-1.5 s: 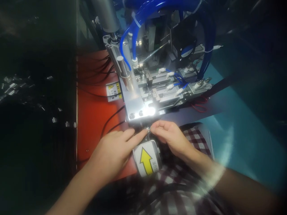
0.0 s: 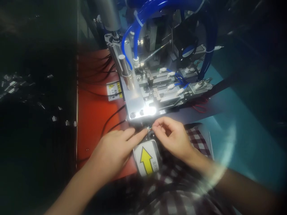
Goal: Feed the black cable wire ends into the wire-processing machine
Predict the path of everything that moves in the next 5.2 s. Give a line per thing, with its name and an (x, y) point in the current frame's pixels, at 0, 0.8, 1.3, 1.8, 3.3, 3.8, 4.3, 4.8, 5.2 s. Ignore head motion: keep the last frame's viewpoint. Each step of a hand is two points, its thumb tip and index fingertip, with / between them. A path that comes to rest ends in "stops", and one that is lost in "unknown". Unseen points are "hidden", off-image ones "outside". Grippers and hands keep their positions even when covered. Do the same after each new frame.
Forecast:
left hand: (129, 141)/(145, 131) (128, 141)/(145, 131) (126, 142)/(146, 130) stops
right hand: (155, 128)/(154, 130) (150, 126)/(153, 131) (151, 125)/(153, 132) (153, 128)/(152, 131) (149, 124)/(152, 131) stops

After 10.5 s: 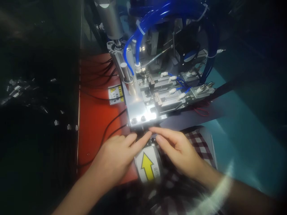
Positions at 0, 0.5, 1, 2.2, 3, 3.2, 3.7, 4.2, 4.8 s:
right hand: (157, 135)/(148, 129) (159, 120)/(149, 133) (157, 134)/(156, 133) (154, 130)/(154, 134) (154, 132)/(155, 135) stops

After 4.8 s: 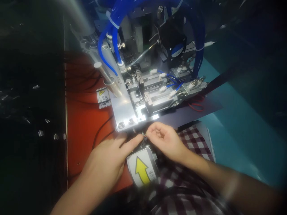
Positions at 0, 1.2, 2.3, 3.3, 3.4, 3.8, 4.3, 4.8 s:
right hand: (147, 135)/(148, 137) (146, 134)/(143, 133) (147, 134)/(145, 132) (147, 133)/(148, 137) stops

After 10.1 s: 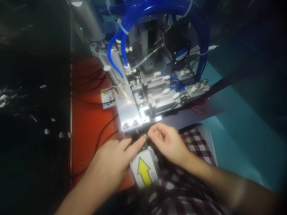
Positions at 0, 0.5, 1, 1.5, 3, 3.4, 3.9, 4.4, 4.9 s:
left hand: (121, 153)/(143, 138) (120, 153)/(143, 137) (122, 152)/(144, 137) (121, 152)/(143, 137) (124, 150)/(138, 139) (124, 149)/(135, 139) (123, 149)/(134, 141) (120, 150)/(133, 141) (120, 151)/(142, 137)

